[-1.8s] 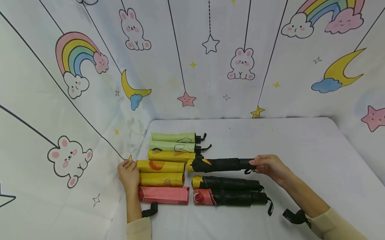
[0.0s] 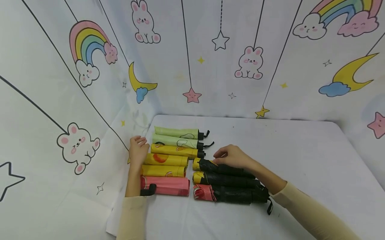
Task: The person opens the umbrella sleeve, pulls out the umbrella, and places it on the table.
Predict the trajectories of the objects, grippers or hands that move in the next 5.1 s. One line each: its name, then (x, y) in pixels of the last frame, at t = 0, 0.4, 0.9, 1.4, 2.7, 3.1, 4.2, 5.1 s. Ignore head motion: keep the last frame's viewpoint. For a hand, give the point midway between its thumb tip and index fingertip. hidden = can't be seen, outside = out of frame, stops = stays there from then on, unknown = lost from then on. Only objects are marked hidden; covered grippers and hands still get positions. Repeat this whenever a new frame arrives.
black folded umbrella with yellow tip: (201, 154) (201, 154) (200, 154) (199, 154) (196, 148) (196, 147) (198, 147) (202, 147)
right hand: (215, 160) (208, 152) (204, 153) (202, 155) (197, 147) (196, 146) (200, 145) (208, 145)

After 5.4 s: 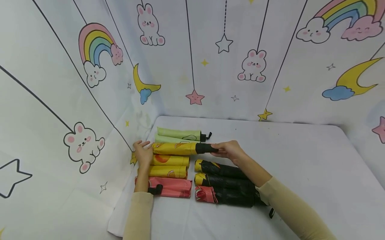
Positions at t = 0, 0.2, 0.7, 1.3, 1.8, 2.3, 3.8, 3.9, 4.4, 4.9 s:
black folded umbrella with yellow tip: (206, 148) (206, 149) (208, 150) (212, 150) (216, 150) (220, 151) (231, 158) (231, 159) (225, 160) (225, 160)
left hand: (147, 144) (147, 144) (147, 144) (147, 144) (147, 143) (147, 143) (146, 144) (146, 144) (150, 138) (154, 133)
right hand: (214, 147) (215, 147) (220, 147) (228, 146) (235, 146) (240, 149) (257, 159) (255, 160) (249, 157) (226, 144)

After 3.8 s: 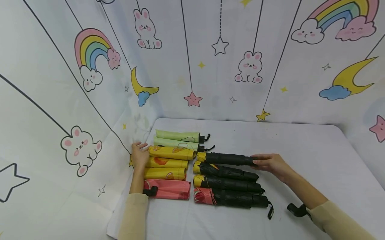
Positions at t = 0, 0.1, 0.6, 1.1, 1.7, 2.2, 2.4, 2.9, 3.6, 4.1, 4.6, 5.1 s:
black folded umbrella with pink tip: (202, 148) (202, 148) (202, 148) (202, 148) (202, 148) (200, 148) (201, 147) (200, 147) (200, 141) stops
left hand: (144, 146) (144, 146) (148, 140) (152, 135) (152, 135) (152, 135) (152, 135) (150, 137) stops
right hand: (255, 160) (254, 161) (247, 157) (224, 145) (209, 143) (202, 145) (202, 147) (202, 149) (202, 140) stops

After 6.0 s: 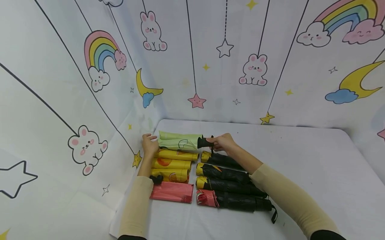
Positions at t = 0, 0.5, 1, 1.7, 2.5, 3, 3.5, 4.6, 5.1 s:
black folded umbrella with pink tip: (205, 143) (205, 144) (204, 144) (204, 144) (214, 144) (217, 143) (220, 143) (234, 146) (234, 151)
right hand: (210, 141) (210, 142) (210, 142) (211, 142) (227, 141) (233, 139) (239, 139) (260, 147) (262, 153)

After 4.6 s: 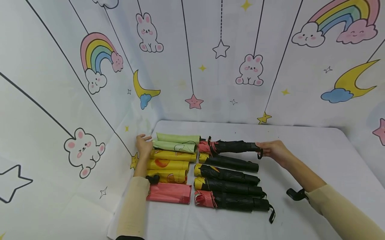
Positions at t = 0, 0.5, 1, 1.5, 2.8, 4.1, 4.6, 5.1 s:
black folded umbrella with yellow tip: (202, 140) (202, 140) (202, 140) (202, 140) (202, 142) (198, 136) (196, 133) (199, 133)
left hand: (148, 138) (149, 137) (150, 134) (152, 133) (155, 135) (153, 136) stops
right hand: (257, 146) (259, 152) (257, 148) (239, 140) (206, 140) (200, 136) (199, 131) (204, 130)

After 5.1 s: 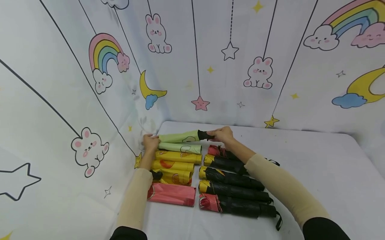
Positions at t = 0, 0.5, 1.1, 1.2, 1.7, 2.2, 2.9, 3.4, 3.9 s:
black folded umbrella with yellow tip: (205, 135) (208, 134) (211, 133) (212, 133) (216, 133) (221, 134) (225, 135) (228, 137) (234, 141)
right hand: (210, 133) (215, 132) (222, 130) (224, 130) (231, 130) (239, 132) (247, 134) (253, 137) (260, 142)

